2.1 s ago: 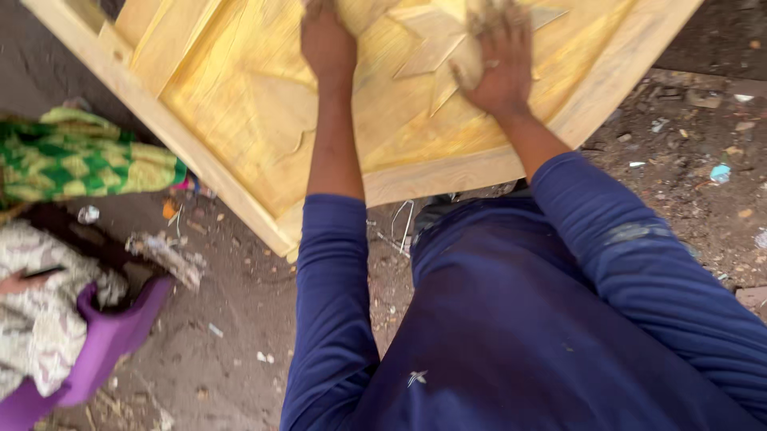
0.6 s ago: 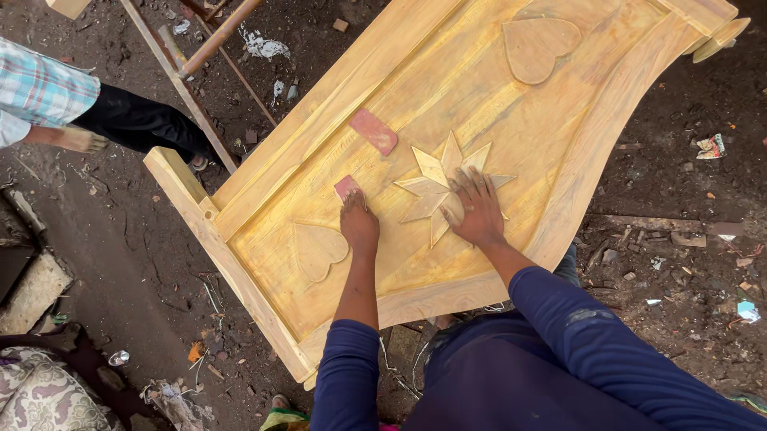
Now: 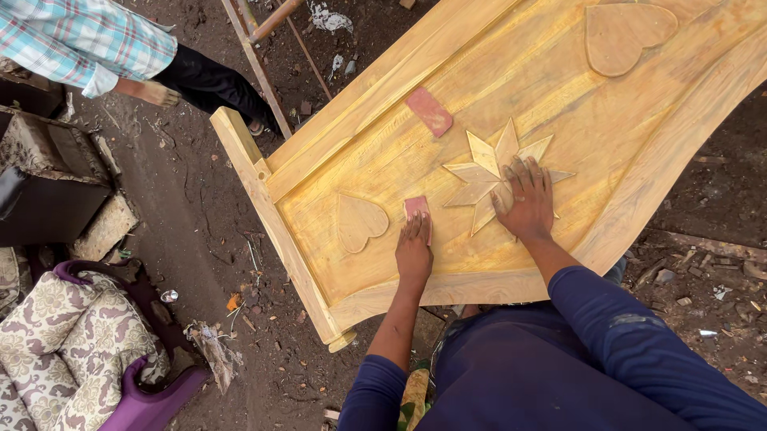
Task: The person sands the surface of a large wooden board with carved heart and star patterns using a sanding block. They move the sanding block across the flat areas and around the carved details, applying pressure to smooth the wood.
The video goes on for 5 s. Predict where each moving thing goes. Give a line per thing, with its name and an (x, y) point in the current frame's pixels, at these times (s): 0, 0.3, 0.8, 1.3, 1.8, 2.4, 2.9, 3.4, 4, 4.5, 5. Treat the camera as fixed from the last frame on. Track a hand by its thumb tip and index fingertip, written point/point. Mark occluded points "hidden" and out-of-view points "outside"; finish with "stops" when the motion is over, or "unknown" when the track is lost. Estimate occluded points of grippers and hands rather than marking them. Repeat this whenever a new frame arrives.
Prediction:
reddish-pink sandpaper piece: (416, 210) (407, 180) (434, 244) (399, 214) (411, 231) (415, 231) (415, 230) (415, 227) (405, 206) (408, 233) (408, 211)
left hand: (419, 239)/(424, 214) (421, 207)/(417, 185) (435, 267)/(440, 251) (401, 249)/(402, 221) (415, 261)/(419, 235) (426, 257)/(423, 235) (428, 257)/(422, 235) (425, 254)/(423, 235) (418, 232)/(413, 205) (420, 263)/(416, 236) (425, 242)/(416, 213)

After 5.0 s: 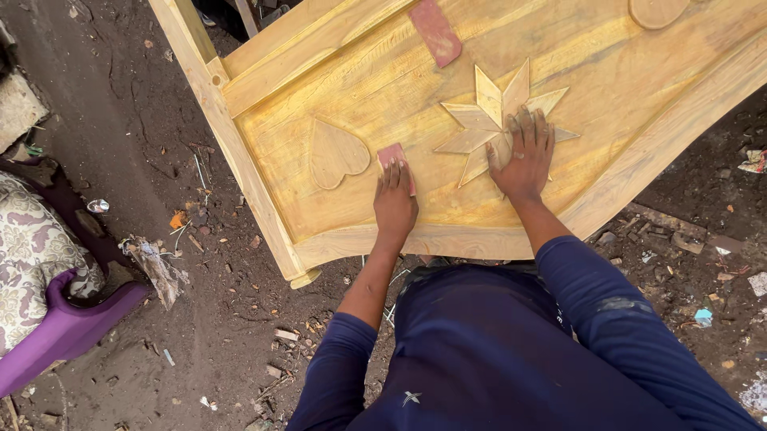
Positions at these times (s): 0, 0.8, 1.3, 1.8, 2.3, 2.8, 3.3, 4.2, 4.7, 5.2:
reddish-pink sandpaper piece: (392, 158) (401, 196) (388, 107) (388, 149) (407, 186) (429, 190) (474, 183) (531, 143) (518, 150) (481, 158)
left hand: (407, 194)/(401, 161) (412, 226)/(408, 196) (408, 137)/(399, 112) (408, 178)/(398, 150) (410, 202)/(405, 179) (422, 200)/(422, 187) (449, 201)/(426, 185) (423, 212)/(383, 198) (393, 220)/(358, 218) (391, 216)/(358, 214)
right hand: (489, 145)/(511, 116) (486, 149)/(505, 119) (490, 151)/(511, 122) (485, 152)/(504, 121) (485, 148)/(507, 109) (471, 170)/(473, 143) (483, 179)/(485, 159) (505, 180)/(511, 143) (498, 182)/(504, 141) (471, 211)/(469, 151)

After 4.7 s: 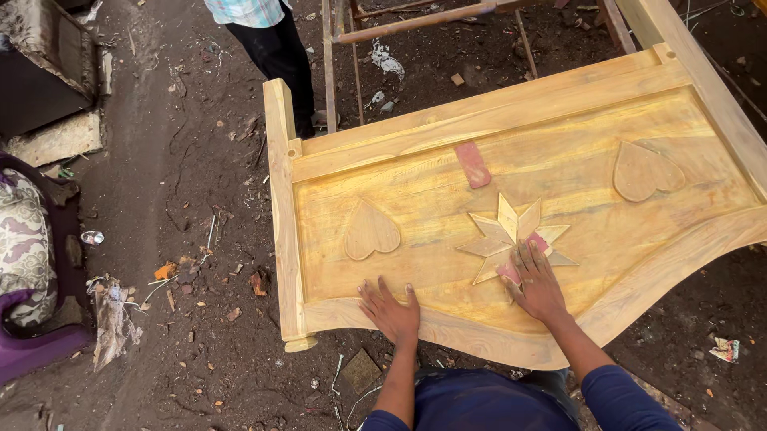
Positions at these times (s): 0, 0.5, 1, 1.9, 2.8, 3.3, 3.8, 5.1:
reddish-pink sandpaper piece: (525, 255) (495, 253) (491, 239) (511, 216) (504, 250) (494, 240) (501, 247) (552, 223)
left hand: (408, 284)/(378, 275) (407, 280)/(379, 271) (405, 280)/(377, 272) (409, 278)/(382, 269) (407, 276)/(382, 268) (405, 275)/(382, 267) (412, 281)/(388, 271) (415, 271)/(393, 263)
right hand: (504, 278)/(515, 246) (478, 295)/(486, 245) (469, 264)/(483, 230) (504, 243)/(501, 213) (501, 275)/(491, 255) (489, 265)/(482, 248) (497, 272)/(493, 255) (539, 244)/(536, 224)

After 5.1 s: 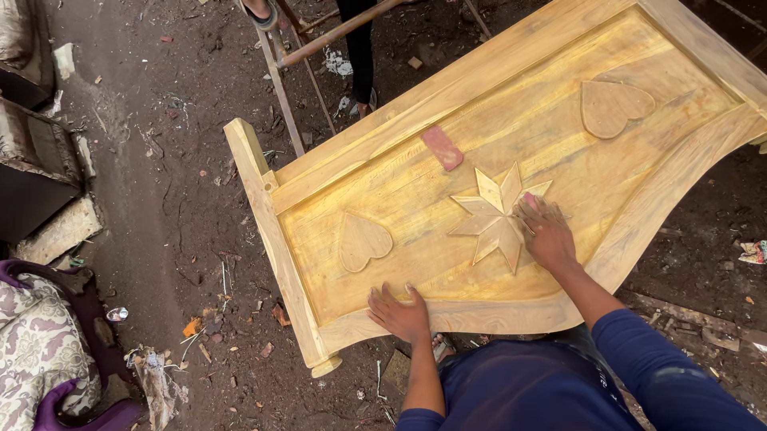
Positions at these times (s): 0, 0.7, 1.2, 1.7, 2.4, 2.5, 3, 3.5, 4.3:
reddish-pink sandpaper piece: (530, 202) (532, 183) (506, 188) (508, 228) (521, 181) (515, 179) (513, 178) (537, 182) (517, 204)
right hand: (522, 227)/(515, 207) (520, 207)/(517, 182) (501, 217)/(496, 197) (507, 255)/(501, 224) (504, 196)/(511, 176) (500, 192)/(508, 177) (500, 195)/(499, 177) (523, 194)/(525, 175) (513, 233)/(507, 210)

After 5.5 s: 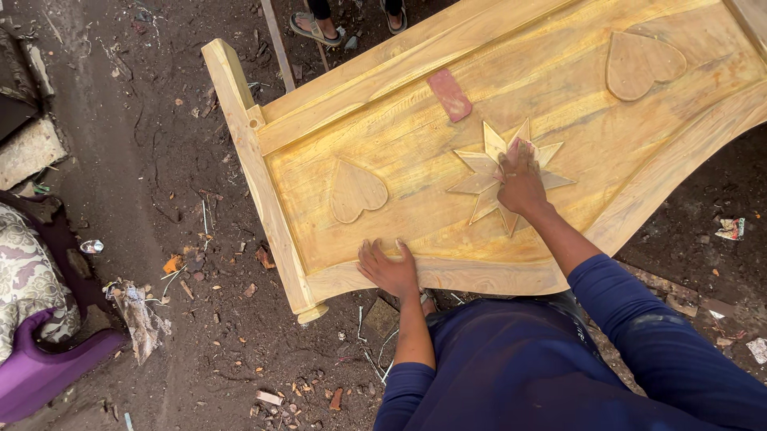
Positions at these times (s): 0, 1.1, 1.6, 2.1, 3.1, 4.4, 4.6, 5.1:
reddish-pink sandpaper piece: (518, 151) (506, 157) (515, 152) (516, 135) (511, 163) (511, 130) (513, 156) (520, 120)
right hand: (502, 184)/(500, 151) (487, 188)/(508, 152) (498, 180)/(510, 150) (504, 160)/(512, 135) (493, 192)/(505, 163) (505, 164)/(505, 133) (499, 191)/(505, 160) (496, 154)/(513, 124)

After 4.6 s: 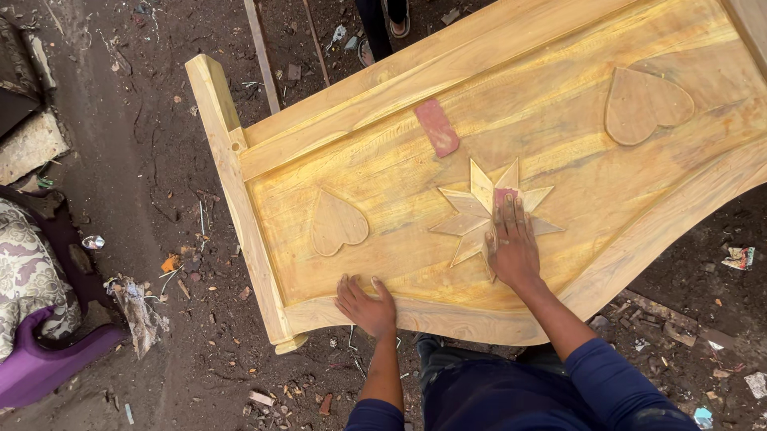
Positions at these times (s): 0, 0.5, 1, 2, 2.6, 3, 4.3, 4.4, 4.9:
reddish-pink sandpaper piece: (505, 199) (515, 161) (502, 175) (494, 216) (495, 218) (512, 182) (500, 189) (499, 190) (482, 193)
left hand: (373, 281)/(354, 277) (375, 277)/(357, 274) (376, 279)/(355, 276) (379, 277)/(359, 276) (380, 276)/(357, 272) (379, 276)/(357, 273) (378, 268)/(358, 266) stops
right hand: (488, 234)/(496, 203) (488, 195)/(508, 165) (478, 206)/(495, 177) (481, 249)/(487, 218) (480, 251)/(488, 219) (494, 212)/(503, 183) (499, 193)/(503, 184) (489, 218)/(491, 199) (480, 225)/(481, 201)

